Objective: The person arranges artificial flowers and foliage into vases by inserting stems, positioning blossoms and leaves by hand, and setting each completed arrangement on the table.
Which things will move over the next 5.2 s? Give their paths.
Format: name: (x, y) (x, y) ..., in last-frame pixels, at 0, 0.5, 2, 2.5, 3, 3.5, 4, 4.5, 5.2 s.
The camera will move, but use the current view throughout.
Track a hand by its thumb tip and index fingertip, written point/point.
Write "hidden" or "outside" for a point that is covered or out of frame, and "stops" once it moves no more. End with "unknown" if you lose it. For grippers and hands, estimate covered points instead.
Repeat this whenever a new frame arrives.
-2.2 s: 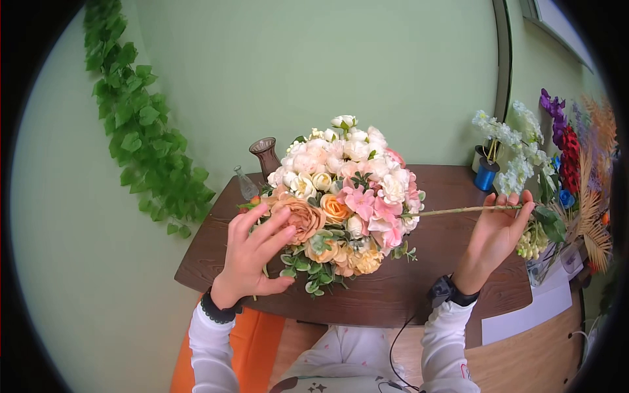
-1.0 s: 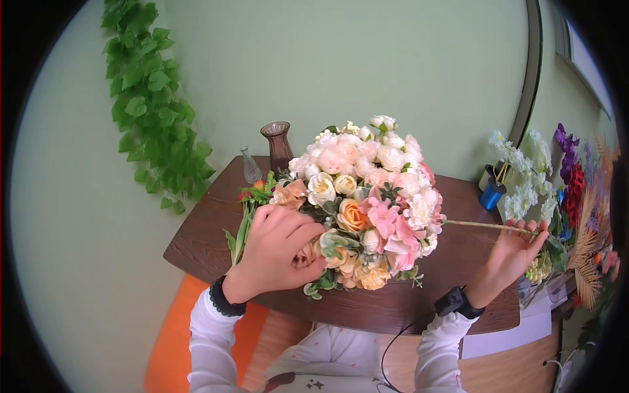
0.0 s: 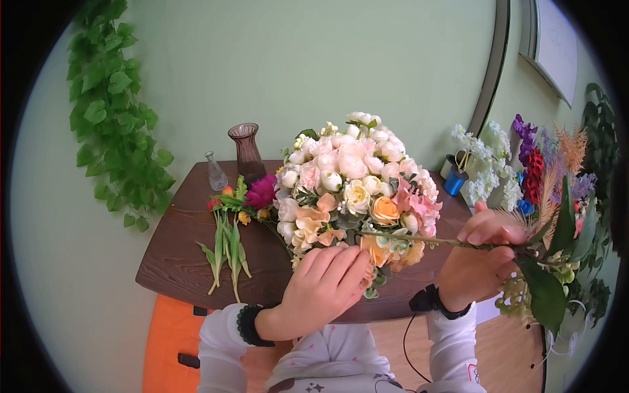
white berry sprig with green leaves: (536, 277) (476, 316) (427, 237) (443, 227) (438, 224) (431, 233) (420, 245) (403, 224) (418, 232)
right hand: (511, 258)/(503, 226) (399, 271)/(413, 257) (398, 233)/(397, 220) (431, 256)/(430, 238) (433, 251)/(428, 235) (414, 215)/(410, 194) (429, 247)/(446, 209) (421, 233)/(431, 210) (425, 270)/(434, 233)

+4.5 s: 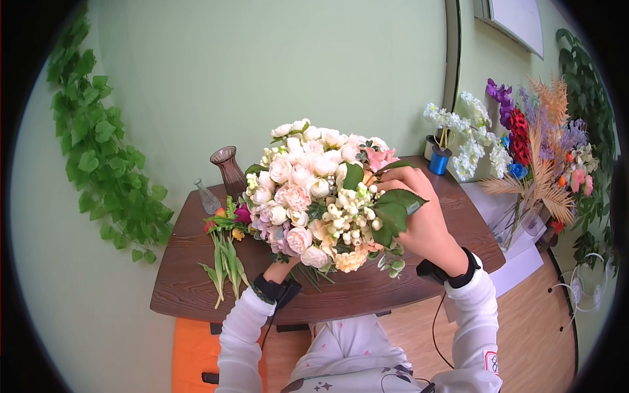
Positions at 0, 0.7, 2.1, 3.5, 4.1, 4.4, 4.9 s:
white berry sprig with green leaves: (358, 210) (358, 215) (389, 169) (373, 185) (374, 187) (378, 184) (375, 168)
right hand: (380, 216)/(382, 191) (378, 251)/(371, 212) (406, 190)/(401, 176) (385, 211)/(380, 191) (389, 216)/(385, 201) (394, 215)/(390, 193) (378, 185)/(381, 173)

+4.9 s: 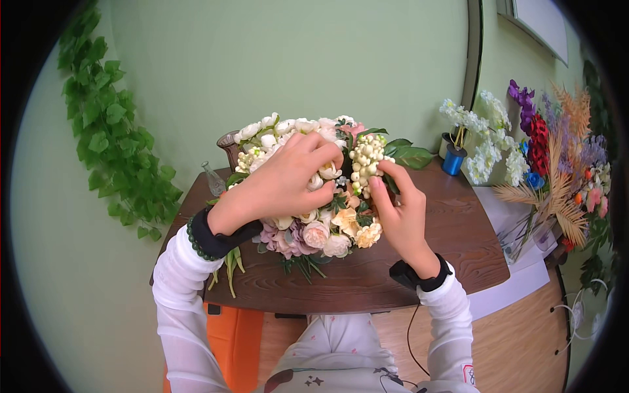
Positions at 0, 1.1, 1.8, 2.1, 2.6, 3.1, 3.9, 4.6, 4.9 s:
white berry sprig with green leaves: (370, 162) (357, 169) (350, 172) (357, 184) stops
left hand: (326, 186)/(333, 164) (327, 180)/(329, 164) (327, 179)/(330, 161) (306, 180)/(311, 156) (339, 217)/(350, 174) (354, 226)/(362, 177) (339, 213)/(364, 166) (314, 173)/(319, 153) (314, 196)/(330, 173)
right hand: (372, 182)/(377, 169) (367, 182)/(370, 162) (361, 184)/(366, 155) (379, 193)/(391, 155) (368, 220)/(378, 189) (363, 227)/(374, 203) (358, 248)/(361, 224) (373, 146)/(362, 137) (353, 145)/(351, 142)

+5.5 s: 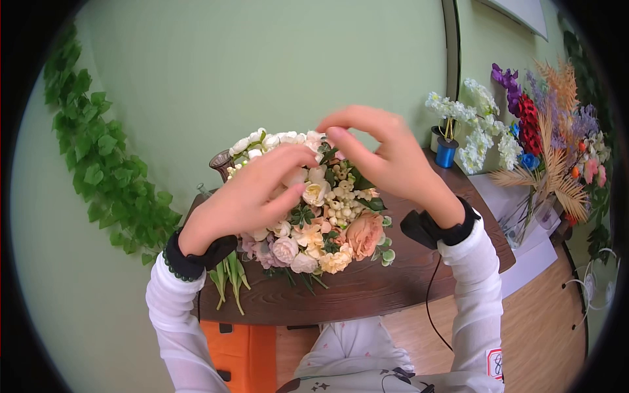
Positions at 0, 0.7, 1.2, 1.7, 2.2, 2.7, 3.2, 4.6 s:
pink and white flower bouquet in a glass vase: (303, 201) (303, 201) (298, 199) (309, 194) (313, 190) (316, 181) (316, 171) (310, 172)
white berry sprig with green leaves: (345, 197) (345, 197) (356, 186) (367, 175) (367, 163) (365, 154) (363, 145) hidden
left hand: (302, 194)/(316, 171) (209, 147)/(215, 127) (224, 162)/(231, 148) (212, 167)/(224, 158) (289, 250)/(290, 229) (310, 226)/(311, 210) (293, 223)/(289, 202) (265, 183)/(268, 164)
right hand: (337, 134)/(328, 132) (418, 176)/(412, 170) (337, 266)/(332, 245) (348, 268)/(343, 246) (336, 246)/(329, 224) (324, 238)/(318, 213) (357, 225)/(351, 208) (337, 130)/(329, 120)

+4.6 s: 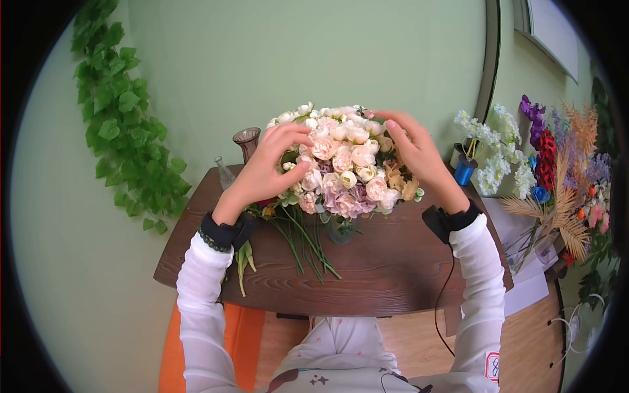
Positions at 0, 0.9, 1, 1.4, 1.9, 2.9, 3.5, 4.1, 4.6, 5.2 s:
left hand: (306, 165)/(312, 147) (319, 155)/(316, 145) (322, 152)/(318, 142) (345, 155)/(346, 143) (354, 146)/(361, 137) (354, 148)/(353, 143) (332, 138)/(334, 130) (300, 141)/(304, 133) (272, 155)/(273, 145) (287, 171)/(281, 166)
right hand: (385, 128)/(377, 117) (368, 141)/(376, 138) (368, 138)/(377, 137) (372, 143)/(365, 138) (377, 139)/(376, 131) (380, 145)/(379, 142) (379, 135)/(374, 127) (356, 123)/(364, 135) (392, 129)/(383, 124) (417, 163)/(411, 151)

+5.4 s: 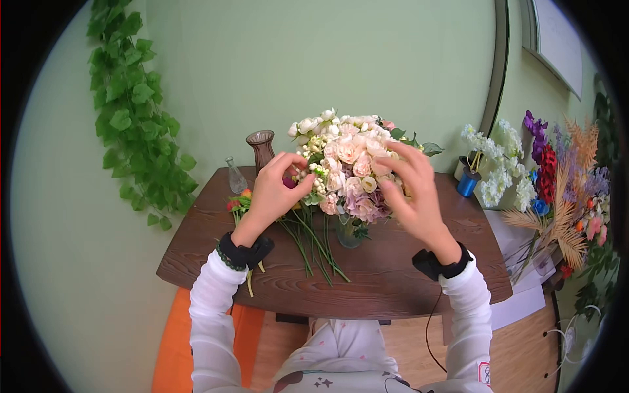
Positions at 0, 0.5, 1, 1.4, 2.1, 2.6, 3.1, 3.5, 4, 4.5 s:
left hand: (309, 174)/(305, 166) (306, 163)/(305, 162) (307, 174)/(304, 168) (313, 159)/(311, 150) (289, 166)/(291, 161) (291, 163)/(292, 160) (295, 166)/(291, 154) (303, 169)/(300, 154) (349, 191)/(352, 157) (359, 197)/(348, 172)
right hand: (389, 179)/(388, 158) (321, 209)/(311, 181) (327, 210)/(319, 193) (325, 203)/(324, 173) (351, 203)/(348, 186) (363, 198)/(369, 188) (403, 189)/(408, 182) (430, 178)/(432, 172) (379, 179)/(373, 152) (383, 182)/(373, 162)

